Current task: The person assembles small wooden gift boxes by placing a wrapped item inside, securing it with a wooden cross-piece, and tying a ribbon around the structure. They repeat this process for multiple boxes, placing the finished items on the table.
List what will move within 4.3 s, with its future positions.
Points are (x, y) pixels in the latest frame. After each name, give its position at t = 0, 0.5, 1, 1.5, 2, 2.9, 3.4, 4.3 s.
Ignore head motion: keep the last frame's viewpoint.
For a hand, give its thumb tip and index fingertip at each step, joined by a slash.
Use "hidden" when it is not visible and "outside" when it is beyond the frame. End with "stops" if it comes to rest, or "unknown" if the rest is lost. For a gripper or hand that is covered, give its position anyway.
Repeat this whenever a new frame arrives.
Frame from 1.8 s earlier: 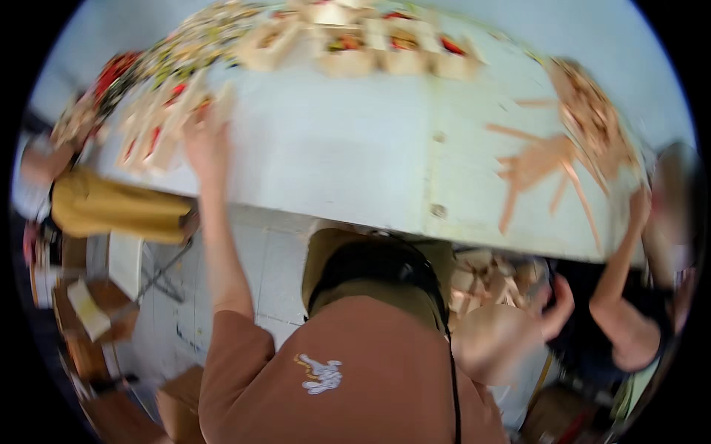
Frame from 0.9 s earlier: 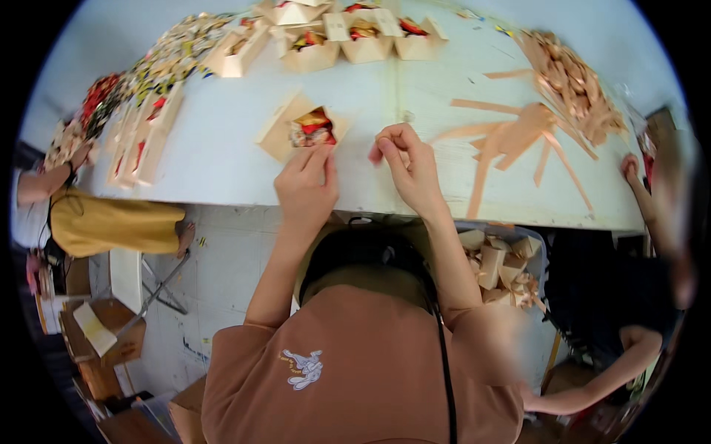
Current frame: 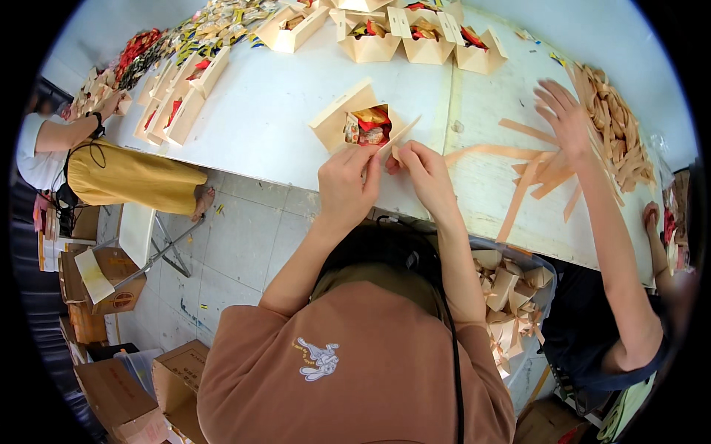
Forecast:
cream gift box with wrapped sweets: (364, 125) (364, 126) (365, 145) (368, 163) (362, 167) (377, 167) (377, 162) (409, 177)
peach satin ribbon: (480, 150) (478, 149) (475, 147) (478, 157) (479, 166) (477, 158) (483, 157) (408, 154)
left hand: (377, 157)/(377, 154) (376, 157)/(375, 151) (394, 196)/(399, 182) (362, 167)/(351, 151) (346, 148)/(339, 149) (381, 189)/(386, 168) (424, 182)/(425, 174) (336, 150)/(331, 147)
right hand: (401, 149)/(392, 162) (400, 150)/(390, 160) (415, 163)/(413, 185) (399, 181)/(404, 201) (391, 192)/(398, 208) (421, 177)/(421, 198) (436, 168)/(434, 185) (461, 147)/(467, 139)

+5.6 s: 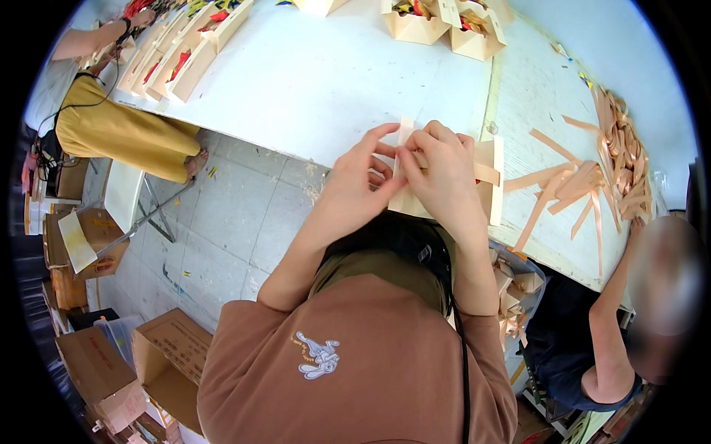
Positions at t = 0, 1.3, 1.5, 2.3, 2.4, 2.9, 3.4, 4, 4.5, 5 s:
cream gift box with wrapped sweets: (447, 173) (455, 170) (461, 173) (460, 181) (465, 184) (459, 190) (456, 189) (462, 177) (461, 165) (454, 162)
peach satin ribbon: (484, 173) (458, 162) (463, 164) (499, 137) (494, 145) (493, 159) (493, 172) (470, 138) (468, 154) (455, 153)
left hand: (399, 173)/(398, 136) (384, 137)/(371, 148) (361, 100)/(364, 117) (500, 136)/(499, 134) (496, 123)/(495, 127) (479, 159)/(485, 157) (476, 167)/(487, 160) (440, 113)/(439, 111) (451, 169)/(448, 130) (442, 171)/(441, 129)
right hand: (400, 152)/(410, 156) (505, 175)/(505, 181) (541, 183)/(540, 191) (519, 137)/(509, 142) (516, 152)/(506, 155) (514, 127)/(485, 128) (492, 146)/(478, 131) (516, 138)/(503, 131) (461, 198)/(494, 171) (430, 192)/(481, 164)

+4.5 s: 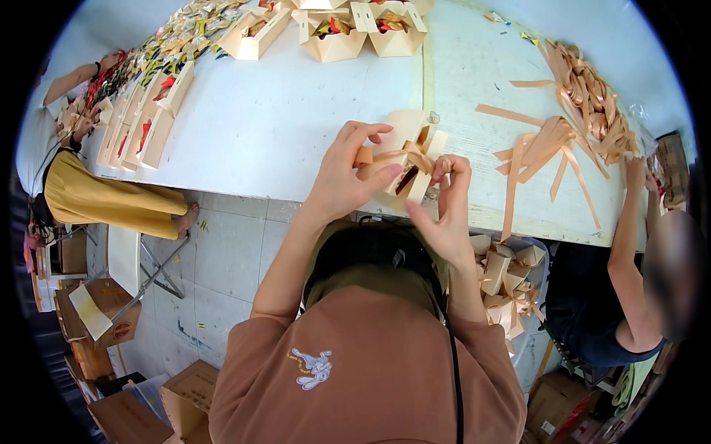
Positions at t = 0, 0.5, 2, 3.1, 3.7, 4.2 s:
cream gift box with wrapped sweets: (404, 164) (399, 163) (394, 174) (390, 179) (395, 183) (400, 181)
peach satin ribbon: (409, 152) (397, 154) (396, 172) (411, 166) (403, 171) (411, 175)
left hand: (395, 171)/(385, 135) (388, 176)/(381, 136) (384, 179)/(391, 184) (391, 167)/(398, 151) (392, 168)/(366, 155) (398, 176)/(376, 164)
right hand: (414, 196)/(439, 160) (384, 198)/(424, 158) (400, 185)/(411, 154) (442, 175)/(442, 166) (420, 189)/(421, 183) (412, 180)/(422, 174)

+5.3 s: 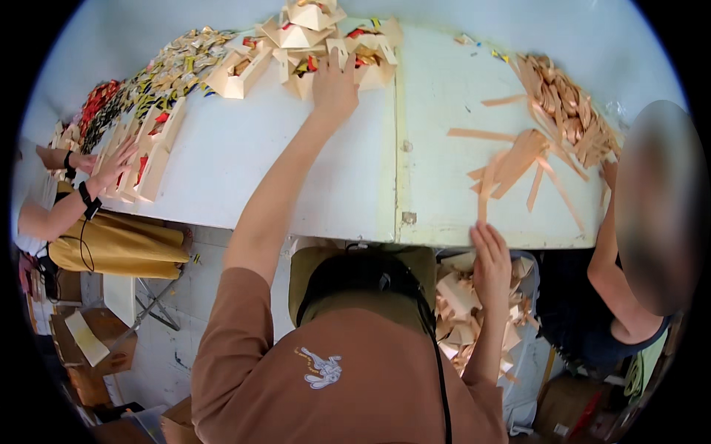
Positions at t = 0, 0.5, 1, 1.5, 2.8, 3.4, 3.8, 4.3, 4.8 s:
peach satin ribbon: (484, 195) (472, 189) (383, 147) (310, 130) (310, 130) hidden hidden hidden (507, 209)
bunch of open cream gift boxes: (142, 152) (142, 152) (142, 152) (166, 147) (337, 176) (468, 125) (468, 82) (451, 75) (451, 75)
cream gift box with wrapped sweets: hidden hidden (108, 165) (108, 165) (108, 165) (108, 165) (108, 165) (108, 165) (130, 158)
left hand: (353, 85)/(352, 57) (223, 160)/(209, 143) (146, 193)/(140, 188) (150, 143)/(144, 121) (318, 155)/(320, 117) (466, 113)/(462, 90) (467, 66)/(476, 38) (153, 161)/(140, 144) (141, 168)/(141, 168)
right hand: (486, 255)/(479, 231) (449, 223)/(443, 219) (277, 147)/(252, 119) (213, 142)/(197, 136) (429, 196)/(418, 185) (525, 142)/(527, 132) (546, 100)/(548, 80) (457, 237)/(456, 225) (454, 238)/(457, 228)

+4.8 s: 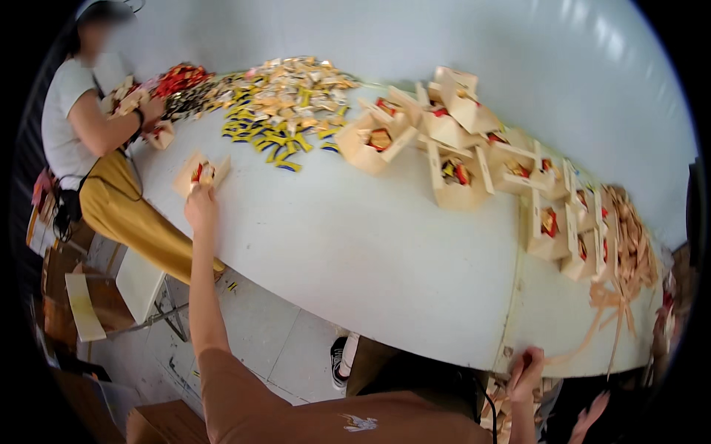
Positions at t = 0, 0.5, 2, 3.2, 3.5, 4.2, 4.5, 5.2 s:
peach satin ribbon: (578, 349) (535, 327) (550, 331) (558, 303) (581, 316) (557, 321) (557, 321) (541, 315)
cream gift box with wrapped sweets: (201, 175) (436, 289) (469, 314) (500, 319) (495, 315) (493, 345) (497, 336) (508, 330)
left hand: (211, 192)/(211, 191) (442, 309)/(450, 294) (497, 331)/(495, 326) (516, 308)/(513, 311) (520, 314)/(516, 314) (483, 316)/(483, 315) (455, 304)/(464, 293) (464, 323)/(477, 293)
right hand: (522, 359)/(526, 351) (470, 306)/(472, 308) (499, 323)/(491, 327) (597, 287)/(600, 267) (537, 319)/(534, 297) (499, 317)/(497, 310) (505, 304)/(505, 306) (479, 304)/(480, 301)

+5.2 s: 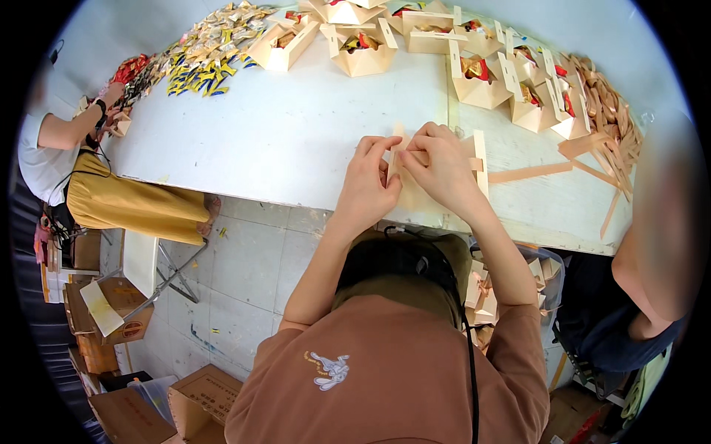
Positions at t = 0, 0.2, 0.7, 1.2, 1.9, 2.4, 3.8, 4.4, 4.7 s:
peach satin ribbon: (505, 175) (506, 176) (506, 176) (506, 177) (500, 177) (434, 155) (430, 149) (463, 185) (433, 157)
cream gift box with wrapped sweets: (438, 172) (438, 171) (437, 170) (436, 170) (436, 169) (435, 173) (439, 193) (432, 197) (428, 189)
left hand: (394, 178)/(400, 143) (395, 178)/(401, 142) (392, 177)/(389, 137) (393, 178)/(388, 141) (381, 158)/(384, 153) (380, 160)/(383, 152) (439, 137)/(432, 143) (446, 165)/(450, 169) (400, 138)/(396, 148)
right hand: (404, 154)/(409, 154) (405, 153)/(409, 153) (402, 155)/(407, 157) (399, 157)/(404, 158) (385, 164)/(401, 159) (478, 148)/(487, 140) (469, 173)/(464, 177) (456, 137)/(440, 149) (476, 142)/(468, 145)

